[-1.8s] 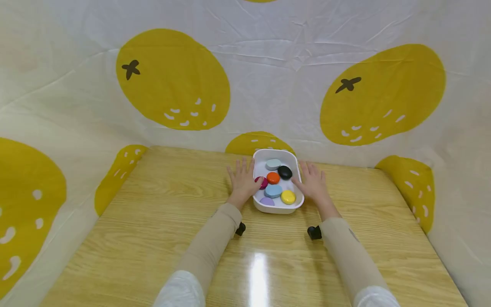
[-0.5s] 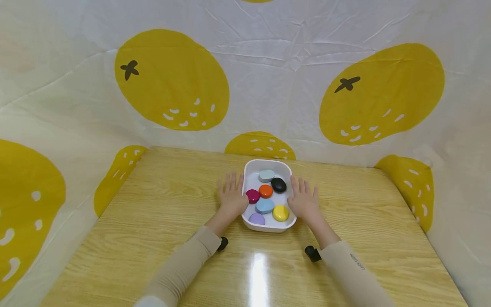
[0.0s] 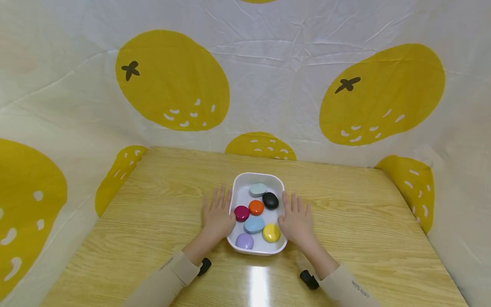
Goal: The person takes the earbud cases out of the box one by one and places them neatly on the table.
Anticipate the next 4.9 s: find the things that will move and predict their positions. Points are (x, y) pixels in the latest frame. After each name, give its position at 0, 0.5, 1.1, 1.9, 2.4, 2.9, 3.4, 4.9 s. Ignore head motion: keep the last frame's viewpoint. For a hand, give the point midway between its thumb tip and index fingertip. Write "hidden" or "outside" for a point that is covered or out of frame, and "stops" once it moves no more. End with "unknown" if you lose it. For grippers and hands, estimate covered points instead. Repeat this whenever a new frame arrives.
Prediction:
white plastic box: (258, 213) (246, 229) (243, 234) stops
light blue earbud case: (254, 225) (254, 225) (254, 225) (254, 225) (236, 246) (244, 230) (287, 201) (288, 208)
left hand: (231, 201) (217, 217) (214, 221) unknown
right hand: (282, 205) (273, 219) (270, 223) (235, 246) (235, 250) (242, 233) (283, 204) (249, 207)

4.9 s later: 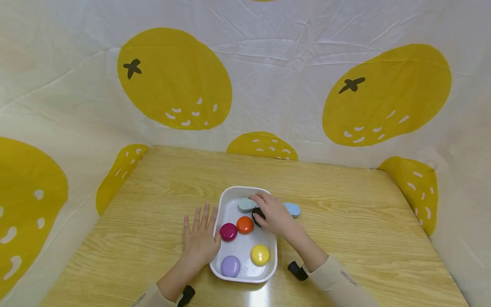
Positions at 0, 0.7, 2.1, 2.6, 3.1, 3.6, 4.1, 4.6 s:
orange earbud case: (245, 225) hidden (303, 201) (309, 209) (310, 212) (315, 213) stops
right hand: (251, 208) (234, 229) (299, 201) (307, 212) (306, 212) (279, 198) (237, 225) (225, 238)

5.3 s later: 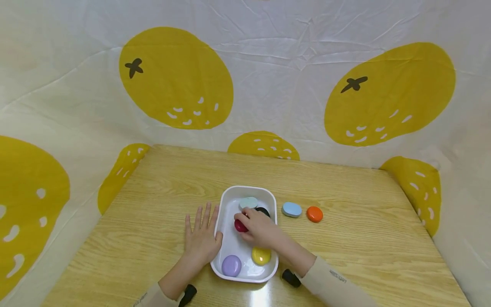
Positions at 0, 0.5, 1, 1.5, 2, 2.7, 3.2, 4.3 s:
magenta earbud case: (241, 224) (298, 198) (333, 207) (336, 216) stops
right hand: (237, 228) (294, 199) (331, 207) (335, 217) (333, 214) (278, 203) (255, 222) (253, 223)

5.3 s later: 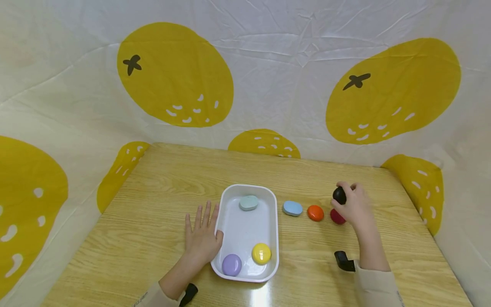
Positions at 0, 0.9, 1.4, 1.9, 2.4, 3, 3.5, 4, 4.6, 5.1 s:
black earbud case: (340, 195) (359, 216) (361, 219) stops
pale mint earbud case: (249, 202) (249, 202) (249, 202) (249, 202) (249, 202) (245, 205) (245, 203) (246, 203) (279, 206) (289, 223)
right hand: (337, 193) (359, 216) (362, 207) (312, 183) (259, 194) (243, 207) (242, 208) (243, 208) (275, 209) (285, 226)

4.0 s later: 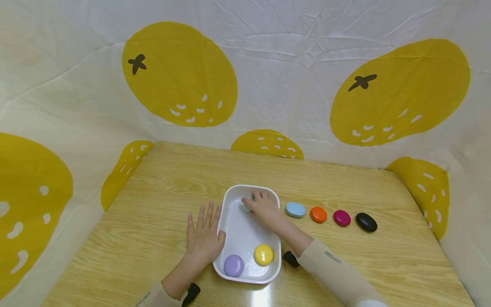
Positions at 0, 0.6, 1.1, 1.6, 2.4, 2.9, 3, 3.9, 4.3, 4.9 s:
pale mint earbud case: (249, 204) (283, 207) (292, 224) (292, 229) (297, 228) stops
yellow earbud case: (263, 255) (263, 255) (263, 255) (263, 255) (263, 255) (260, 255) (259, 257) (257, 251) (292, 219) (322, 226)
right hand: (245, 209) (278, 211) (289, 227) (289, 232) (258, 233) (251, 260) (253, 263) (254, 257) (285, 223) (317, 229)

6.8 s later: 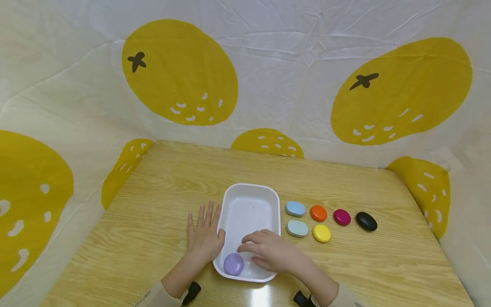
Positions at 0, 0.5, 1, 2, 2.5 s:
lavender earbud case: (234, 264) (232, 265) (234, 263) (336, 219) (345, 235)
right hand: (245, 258) (231, 276) (232, 272) (330, 222) (341, 237)

